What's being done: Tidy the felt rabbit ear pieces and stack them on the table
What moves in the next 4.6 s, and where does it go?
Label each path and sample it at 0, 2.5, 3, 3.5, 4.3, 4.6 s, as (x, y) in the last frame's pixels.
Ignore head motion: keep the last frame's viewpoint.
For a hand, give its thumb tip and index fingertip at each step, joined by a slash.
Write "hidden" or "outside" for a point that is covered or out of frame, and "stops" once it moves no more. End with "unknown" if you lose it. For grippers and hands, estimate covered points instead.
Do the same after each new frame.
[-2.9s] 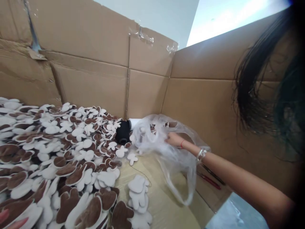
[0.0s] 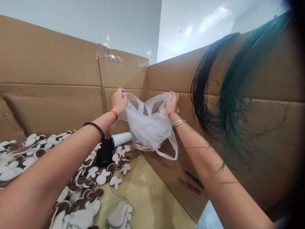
translucent plastic bag: (149, 124) (152, 185) stops
handful of brown and white felt rabbit pieces: hidden (156, 158) (160, 162) (154, 152) outside outside
left hand: (125, 96)/(126, 92) (155, 172)/(157, 150) (164, 167)/(165, 158) (158, 147)/(160, 141) (84, 204)/(90, 186) (121, 215)/(130, 180)

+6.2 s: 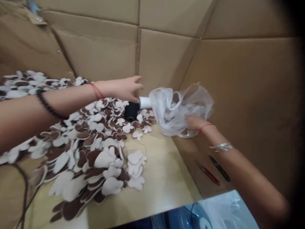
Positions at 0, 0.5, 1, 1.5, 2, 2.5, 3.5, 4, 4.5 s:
left hand: (137, 102)/(143, 89) (64, 136)/(66, 125) (84, 167)/(93, 156) (131, 158)/(129, 168) (112, 162)/(116, 165) (118, 175)/(114, 179) (96, 153)/(97, 158) (97, 141)/(95, 147) (104, 137)/(103, 141)
right hand: (182, 118)/(186, 115) (146, 152)/(144, 155) (151, 145)/(151, 149) (133, 154)/(132, 157) (132, 161)/(132, 165) (127, 168)/(127, 170) (96, 155)/(101, 152) (173, 114)/(185, 97) unknown

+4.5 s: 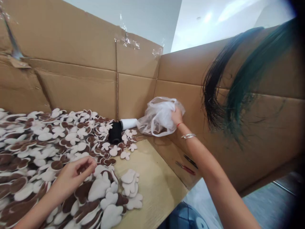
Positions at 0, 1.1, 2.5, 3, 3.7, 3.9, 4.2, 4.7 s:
left hand: (98, 164)/(94, 170) (94, 151)/(92, 157) (94, 173)/(99, 174) (119, 166)/(120, 162) (119, 168)/(119, 169) (117, 167)/(118, 169) (119, 164)/(119, 164) (122, 169)/(119, 169)

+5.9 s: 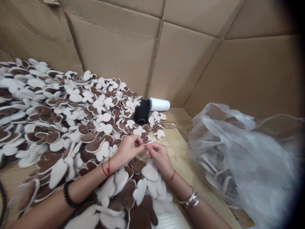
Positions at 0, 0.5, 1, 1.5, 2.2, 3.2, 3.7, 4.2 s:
small felt rabbit piece: (147, 141) (149, 141) (145, 139) (146, 147) (149, 160) (152, 142) (179, 103) (173, 111)
small felt rabbit piece: hidden hidden hidden hidden hidden hidden (131, 141) (138, 145)
left hand: (144, 145)/(142, 147) (146, 147)/(145, 148) (142, 140)/(140, 141) (143, 141)/(141, 143) (142, 158)/(141, 159) (146, 153)/(144, 153) (130, 134)/(130, 137) (134, 153)/(131, 147)
right hand: (145, 143)/(146, 151) (147, 144)/(148, 155) (149, 145)/(148, 151) (146, 148)/(149, 156) (145, 148)/(150, 154) (157, 135)/(164, 148) (170, 124)/(160, 130) (161, 133)/(154, 141)

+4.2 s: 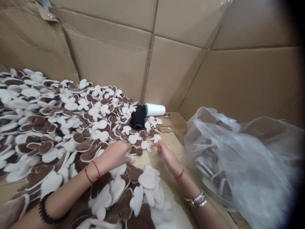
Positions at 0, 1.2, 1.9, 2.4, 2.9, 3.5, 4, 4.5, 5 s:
small felt rabbit piece: (135, 151) (140, 152) (171, 114) stops
small felt rabbit piece: hidden hidden (153, 132) (155, 131) (166, 116) (180, 123) stops
small felt rabbit piece: hidden hidden (134, 170) (134, 170) (134, 170) (137, 159) (139, 159) (140, 157) (139, 151)
left hand: (131, 160)/(128, 154) (141, 149)/(141, 148) (124, 149)/(129, 147) (131, 143)/(132, 134) (134, 166)/(138, 159) (138, 163)/(135, 163) (138, 161)/(139, 162) (133, 159)/(135, 162) (138, 156)/(137, 157)
right hand: (157, 138)/(151, 146) (140, 152)/(142, 154) (137, 150)/(138, 147) (155, 126)/(156, 131) (162, 119)/(164, 123) (146, 152)/(143, 157) (142, 156)/(140, 162) (142, 154)/(142, 158) (141, 152)/(140, 156)

